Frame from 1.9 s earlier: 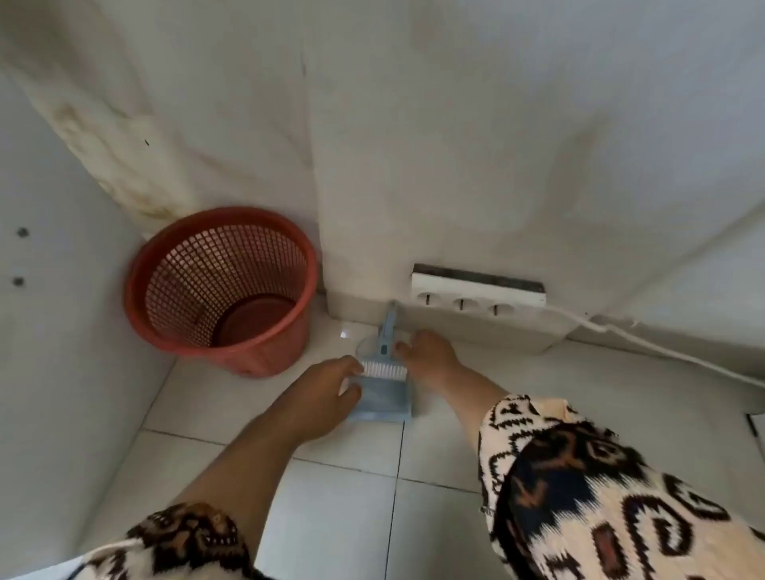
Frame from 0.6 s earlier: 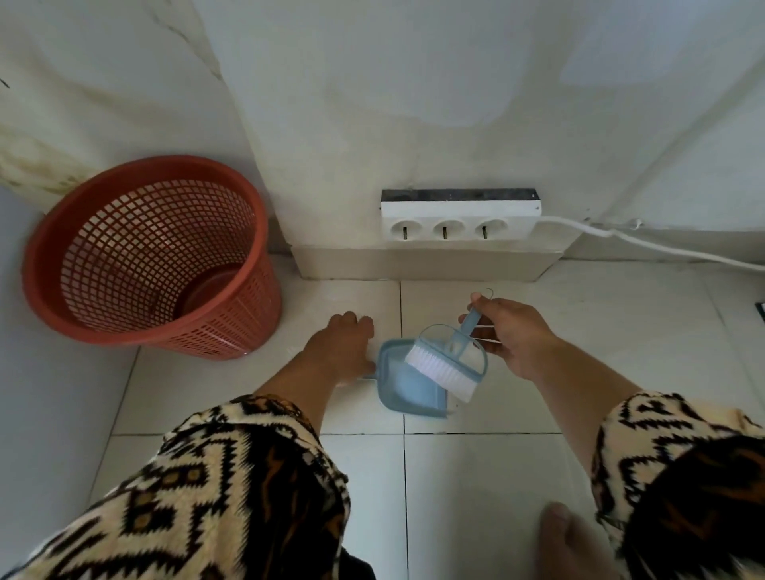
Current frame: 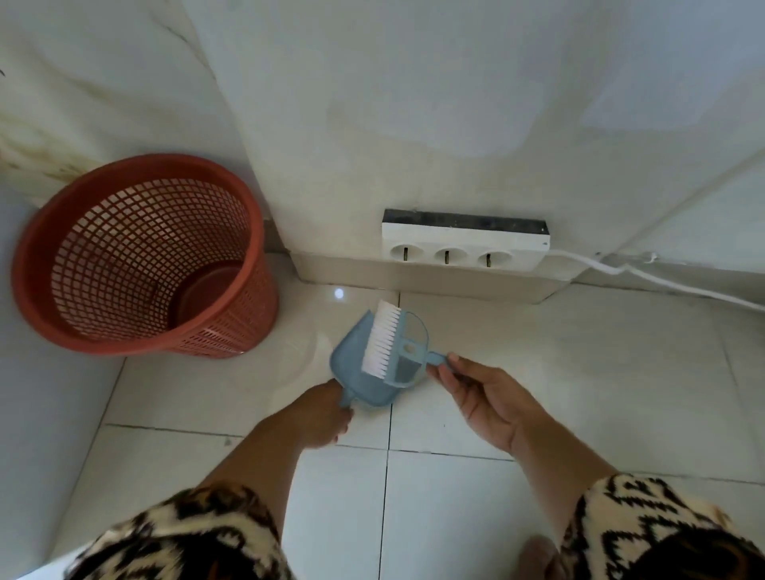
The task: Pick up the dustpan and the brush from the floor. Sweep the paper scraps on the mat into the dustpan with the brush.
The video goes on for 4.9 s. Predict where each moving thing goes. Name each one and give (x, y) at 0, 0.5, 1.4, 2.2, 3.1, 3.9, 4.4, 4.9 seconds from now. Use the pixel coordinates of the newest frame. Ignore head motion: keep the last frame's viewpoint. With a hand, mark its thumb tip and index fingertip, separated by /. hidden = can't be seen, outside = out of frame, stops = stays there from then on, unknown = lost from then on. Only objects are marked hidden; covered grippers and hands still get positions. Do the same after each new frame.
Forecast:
small blue dustpan: (359, 365) (229, 489) hidden hidden hidden hidden hidden hidden
small blue hand brush with white bristles: (400, 347) (122, 383) hidden hidden hidden hidden hidden hidden
left hand: (350, 406)/(352, 406) outside unknown
right hand: (447, 363)/(435, 361) (389, 557)/(281, 442) unknown

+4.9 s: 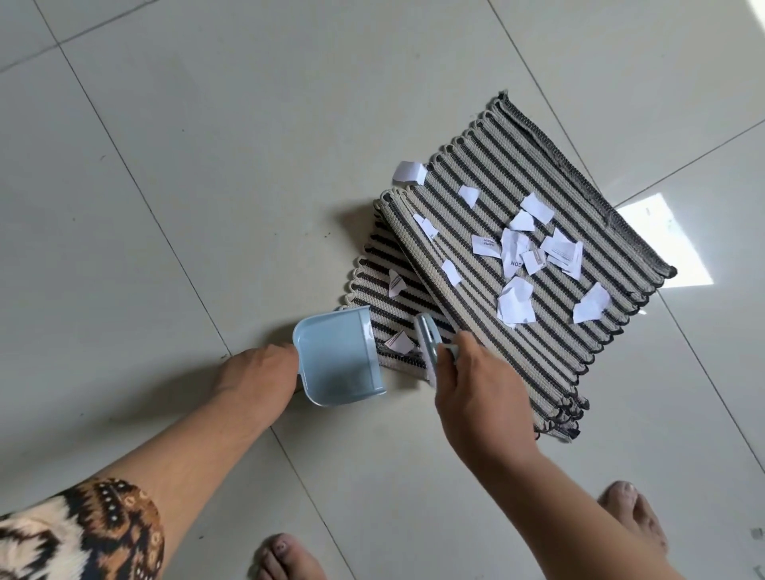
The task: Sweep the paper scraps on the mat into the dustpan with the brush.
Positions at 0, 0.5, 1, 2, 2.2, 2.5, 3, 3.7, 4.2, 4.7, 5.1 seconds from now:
small blue dustpan: (337, 356) (338, 359) (337, 360) (341, 346) (341, 343) (342, 344) (345, 357) (548, 329) (568, 358) (555, 352) (566, 349)
small blue hand brush with white bristles: (429, 346) (425, 366) (443, 323) (407, 279) (385, 300) (391, 286) (381, 317) (675, 194) (673, 256) (670, 292) (656, 300)
pile of white paper scraps: (525, 254) (525, 254) (525, 254) (525, 254) (525, 254) (525, 254) (525, 254) (525, 254) (525, 254) (566, 266) (598, 281)
small printed paper scrap: (400, 343) (388, 343) (365, 339) (355, 330) (358, 325) (351, 332) (363, 337) (480, 324) (513, 342) (505, 322) (514, 316)
small printed paper scrap: (396, 283) (396, 283) (396, 283) (396, 283) (372, 313) (372, 322) (378, 338) hidden hidden hidden hidden
left hand: (273, 367)/(281, 369) (271, 374)/(280, 374) (275, 375)/(280, 378) (293, 371)/(297, 358) (290, 363)/(294, 361) (286, 365)/(293, 364) (311, 384)/(306, 372) (536, 380)/(533, 388) (561, 401)/(548, 395) (522, 389)/(520, 397) (533, 385)/(537, 393)
right hand: (440, 345)/(452, 368) (441, 365)/(443, 385) (492, 324)/(495, 358) (425, 301)/(435, 312) (398, 292)/(410, 307) (401, 293)/(412, 310) (419, 306)/(415, 326) (709, 175)/(721, 205) (689, 240)/(705, 249) (681, 262)/(712, 279) (663, 306)/(682, 310)

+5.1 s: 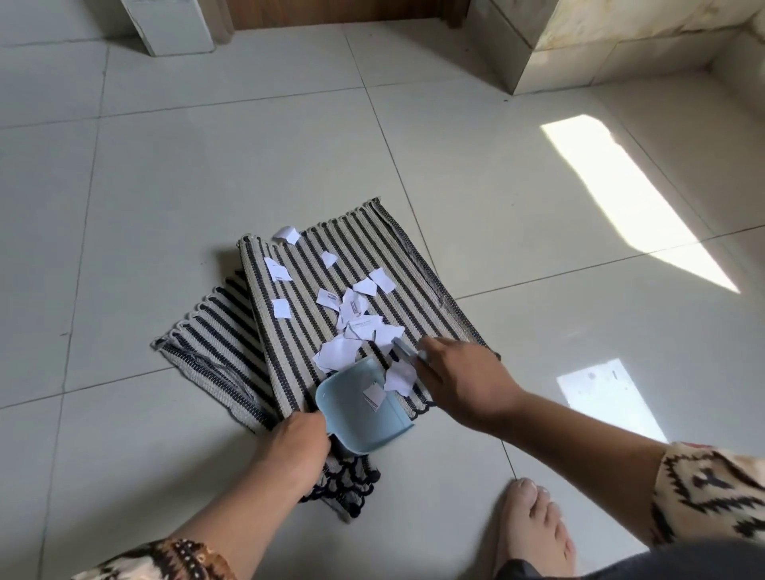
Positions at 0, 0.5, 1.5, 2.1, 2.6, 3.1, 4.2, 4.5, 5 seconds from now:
small blue dustpan: (361, 407) (364, 400) (282, 377) (293, 375) (300, 374) (266, 335) (238, 324) (240, 324) (229, 333)
small blue hand brush with white bristles: (406, 352) (400, 378) (395, 314) (361, 325) (334, 335) (325, 250) (279, 231) (299, 214) (297, 230)
pile of white paper scraps: (359, 321) (359, 321) (350, 326) (328, 333) (324, 334) (330, 332) stops
white paper scrap: (400, 378) (365, 396) (282, 375) (295, 376) (302, 378) (279, 343) (251, 337) (254, 336) (242, 345)
curled white paper scrap: (287, 236) (287, 236) (287, 236) (287, 236) (287, 236) (287, 236) (281, 243) (279, 243) (268, 247)
left hand: (316, 434)/(315, 443) (329, 426)/(322, 438) (245, 409)/(236, 417) (229, 405)/(244, 410) (246, 402)/(253, 411) (235, 376)/(230, 389) (211, 364)/(197, 380) (212, 363)/(202, 380) (201, 370)/(189, 388)
right hand: (412, 358)/(430, 367) (413, 347)/(422, 367) (405, 286)/(421, 309) (360, 306)/(376, 324) (337, 322)/(357, 337) (344, 226)/(347, 248) (308, 217)/(305, 230) (327, 200)/(320, 211) (321, 201)/(304, 213)

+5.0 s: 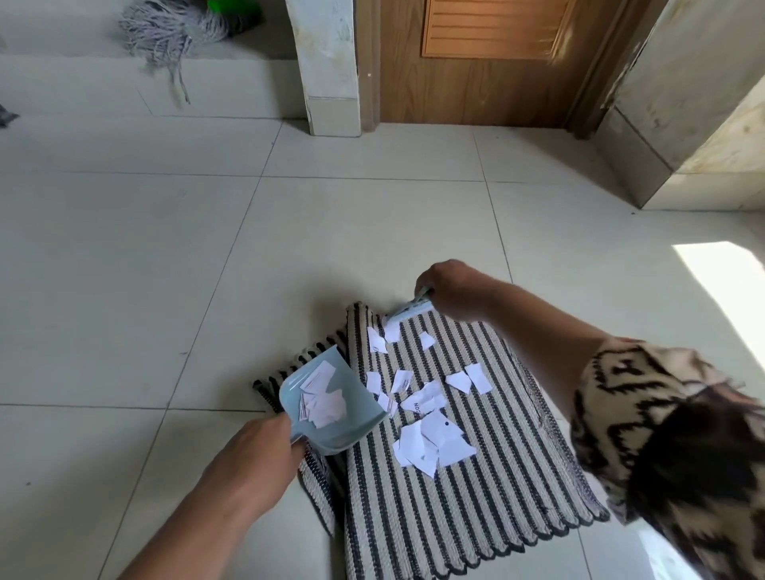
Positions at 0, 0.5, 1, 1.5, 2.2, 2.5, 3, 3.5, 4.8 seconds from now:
small blue dustpan: (330, 402) (326, 397) (330, 397) (323, 396) (322, 394) (327, 396) (347, 399) (410, 431) (435, 451)
small blue hand brush with white bristles: (410, 311) (414, 337) (428, 341) (408, 348) (436, 384) (428, 403) (465, 421) (521, 383) (468, 431)
pile of white paper scraps: (430, 433) (430, 433) (430, 433) (430, 433) (466, 443) (451, 451) (465, 397) (487, 389) (454, 427)
white paper scrap: (327, 408) (322, 404) (329, 403) (325, 402) (324, 402) (330, 404) (351, 407) (412, 439) hidden
curled white paper scrap: (392, 330) (423, 316) stops
left hand: (296, 432)/(284, 451) (293, 429)/(282, 445) (294, 430)/(284, 442) (290, 425)/(279, 439) (290, 423)/(274, 437) (291, 425)/(274, 439) (310, 427)/(294, 438) (372, 451)/(364, 465) (393, 463)/(391, 469)
right hand: (441, 289)/(420, 296) (432, 308)/(433, 327) (442, 294)/(451, 313) (428, 324)/(426, 346) (449, 355)/(459, 386) (436, 379)/(444, 408) (475, 399)/(487, 428) (543, 371)/(551, 395) (486, 431)/(497, 454)

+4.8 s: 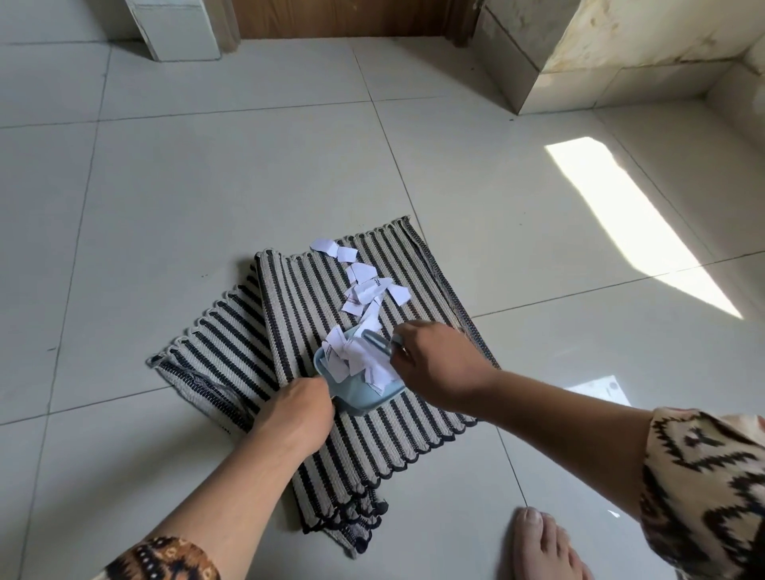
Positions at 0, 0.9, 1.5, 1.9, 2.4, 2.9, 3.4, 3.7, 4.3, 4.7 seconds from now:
small blue dustpan: (356, 374) (363, 358) (354, 343) (329, 346) (326, 345) (331, 359) (342, 364) (342, 367) (347, 374) (364, 373)
small blue hand brush with white bristles: (378, 347) (372, 299) (379, 282) (329, 232) (342, 222) (367, 250) (379, 281) (393, 303) (369, 346) (392, 334)
pile of white paper scraps: (362, 347) (360, 347) (358, 349) (336, 344) (333, 343) (342, 351) (356, 354) (359, 355) (349, 373) (358, 376)
curled white paper scrap: (325, 246) (325, 246) (325, 246) (324, 245) (337, 254) (357, 278) (360, 296) hidden hidden hidden
left hand: (317, 396)/(318, 402) (332, 394)/(334, 391) (331, 385)/(328, 398) (317, 384)/(313, 406) (314, 383)/(308, 405) (314, 389)/(313, 409) (319, 394)/(317, 416) (320, 397)/(314, 418) (321, 410)/(317, 428) (334, 409)/(325, 426)
right hand: (394, 342)/(407, 360) (401, 308)/(398, 305) (410, 272)/(403, 282) (360, 230)/(353, 236) (376, 213)/(364, 223) (390, 239)/(391, 256) (396, 267)/(404, 287) (408, 295)/(417, 321) (390, 334)/(396, 361) (413, 306)/(410, 324)

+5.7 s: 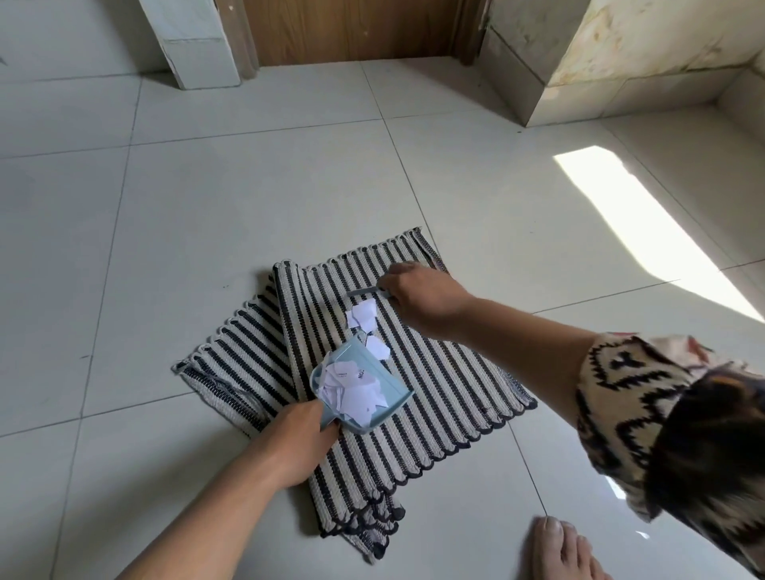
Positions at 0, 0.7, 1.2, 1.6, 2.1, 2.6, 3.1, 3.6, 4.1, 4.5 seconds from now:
small blue dustpan: (360, 386) (351, 393) (355, 392) (356, 396) (371, 371) (376, 364) (373, 339) (375, 336) (361, 368) (359, 371)
small blue hand brush with white bristles: (367, 292) (382, 317) (382, 326) (374, 369) (395, 327) (377, 322) (392, 329) (396, 318) (403, 278) (376, 330)
pile of white paper scraps: (351, 390) (343, 392) (360, 377) (356, 387) (362, 371) (371, 362) (373, 333) (372, 340) (356, 371) (358, 370)
left hand: (329, 422)/(330, 441) (321, 423)/(316, 442) (327, 420)/(318, 438) (332, 431)/(323, 447) (344, 412)/(338, 423) (356, 397)/(349, 411) (360, 374)/(360, 388) (358, 376)/(354, 394) (339, 403)/(335, 422) (336, 403)/(337, 420)
right hand: (385, 287)/(386, 294) (401, 311)/(410, 330) (398, 322)/(406, 345) (391, 366)/(398, 386) (424, 308)/(417, 323) (405, 350)/(399, 336) (424, 369)/(409, 335) (436, 350)/(414, 321) (412, 269)/(423, 283) (391, 331)/(396, 342)

